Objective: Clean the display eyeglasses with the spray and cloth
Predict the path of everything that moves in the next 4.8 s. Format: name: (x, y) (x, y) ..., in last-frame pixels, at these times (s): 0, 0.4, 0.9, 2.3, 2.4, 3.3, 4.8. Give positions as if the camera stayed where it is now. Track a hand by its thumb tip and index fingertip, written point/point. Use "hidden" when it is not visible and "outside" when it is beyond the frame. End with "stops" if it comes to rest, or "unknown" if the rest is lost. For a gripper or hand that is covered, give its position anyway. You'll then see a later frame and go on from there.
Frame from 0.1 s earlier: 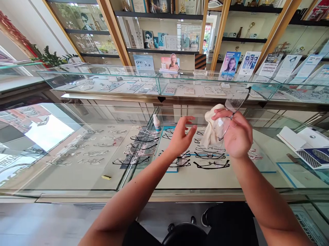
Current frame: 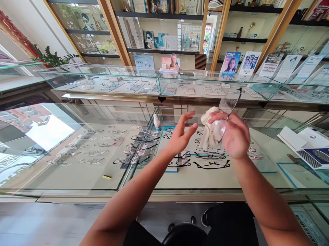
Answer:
cream cleaning cloth: (209, 127) (191, 142) (189, 136) (190, 126) (190, 127) (190, 131) (191, 128)
dark half-rim eyeglasses: (227, 116) (209, 122) (213, 118) (196, 126) stops
left hand: (196, 125)/(197, 116) (197, 127)/(191, 132) (191, 118)/(183, 122) (197, 128)/(191, 124) (197, 128)/(190, 128) (191, 120)/(189, 131) (197, 129)/(193, 126)
right hand: (227, 123)/(213, 124) (213, 132)/(201, 138) (212, 125)/(202, 130) (194, 131)/(192, 140) (194, 131)/(192, 140) (197, 131)/(196, 144) (198, 127)/(197, 141)

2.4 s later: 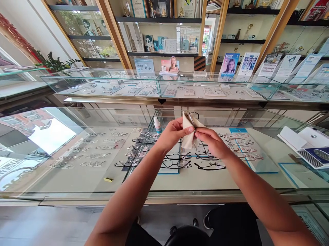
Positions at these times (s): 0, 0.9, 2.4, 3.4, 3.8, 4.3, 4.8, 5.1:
cream cleaning cloth: (190, 128) (190, 132) (191, 130) (189, 130) (186, 132) (196, 139) (196, 144) (199, 142)
dark half-rim eyeglasses: (196, 128) (196, 131) (198, 129) (196, 129) (194, 129) (207, 117) (199, 120) (200, 120)
left hand: (197, 129)/(190, 129) (191, 121)/(189, 132) (197, 131)/(193, 128) (196, 131)/(191, 128) (187, 117)/(186, 129) (197, 125)/(191, 136) (201, 130)/(196, 140) (206, 140)/(199, 141)
right hand: (194, 133)/(192, 141) (197, 132)/(196, 145) (198, 128)/(197, 142) (195, 131)/(194, 141) (193, 134)/(191, 142) (207, 120)/(200, 123) (201, 123)/(194, 126) (204, 122)/(196, 124)

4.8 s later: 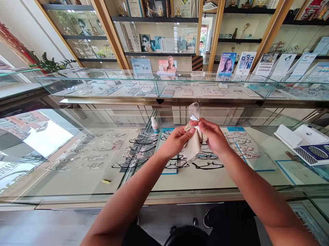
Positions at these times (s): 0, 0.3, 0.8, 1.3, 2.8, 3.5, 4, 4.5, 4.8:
cream cleaning cloth: (193, 144) (196, 141) (192, 139) (193, 135) (187, 133) (194, 136) (187, 135) (171, 121) (169, 117)
dark half-rim eyeglasses: (195, 120) (196, 120) (197, 120) (194, 119) (193, 118) (199, 119) (204, 117) (213, 110) (211, 110)
left hand: (198, 129)/(193, 140) (202, 139)/(197, 141) (199, 129)/(195, 134) (193, 125)/(189, 136) (194, 125)/(190, 131) (199, 131)/(195, 135) (185, 118)/(188, 128) (175, 121)/(166, 115) (175, 117)/(169, 117)
right hand: (198, 123)/(191, 126) (201, 121)/(193, 124) (197, 125)/(188, 123) (199, 125)/(191, 119) (195, 127)/(191, 121) (199, 124)/(197, 123) (205, 119)/(202, 119) (215, 111)/(211, 111) (213, 112)/(209, 112)

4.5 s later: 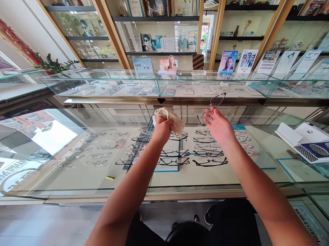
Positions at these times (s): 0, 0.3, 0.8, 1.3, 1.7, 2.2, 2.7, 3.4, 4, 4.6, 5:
cream cleaning cloth: (171, 120) (170, 115) (179, 116) stops
dark half-rim eyeglasses: (213, 108) (211, 109) (208, 110) (207, 108) (208, 109) (197, 77) (184, 65) (194, 62) (192, 60) stops
left hand: (175, 119)/(167, 113) (175, 115)/(170, 116) (182, 121)/(180, 115) (196, 111)/(201, 89) (207, 112)/(208, 93) (191, 85)/(173, 54) (175, 77)/(139, 41) (176, 83)/(149, 44) (175, 77)/(148, 46) (174, 78)/(145, 45) (177, 81)/(150, 49)
right hand: (214, 110)/(211, 109) (212, 110)/(209, 110) (209, 112)/(207, 111) (211, 110)/(210, 112) (210, 112)/(209, 114) (217, 111)/(235, 90) (204, 89)/(222, 55) (213, 81)/(230, 43) (212, 81)/(228, 42) stops

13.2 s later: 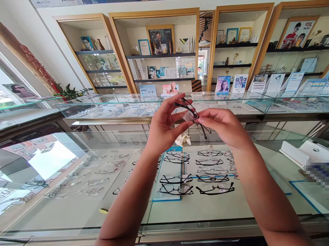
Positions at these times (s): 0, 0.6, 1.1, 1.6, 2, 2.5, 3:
dark half-rim eyeglasses: (194, 116) (192, 104) (190, 106) (184, 158) stops
left hand: (192, 123)/(187, 94) (196, 116)/(195, 121) (187, 118)/(187, 121) (178, 157)/(179, 161) (177, 165)/(178, 167) (176, 161)/(179, 162) (176, 158)/(178, 160)
right hand: (195, 119)/(195, 121) (199, 114)/(195, 116) (202, 116)/(200, 118) (209, 109)/(210, 117) (202, 115)/(201, 125) (203, 118)/(200, 125) (206, 122)/(207, 126)

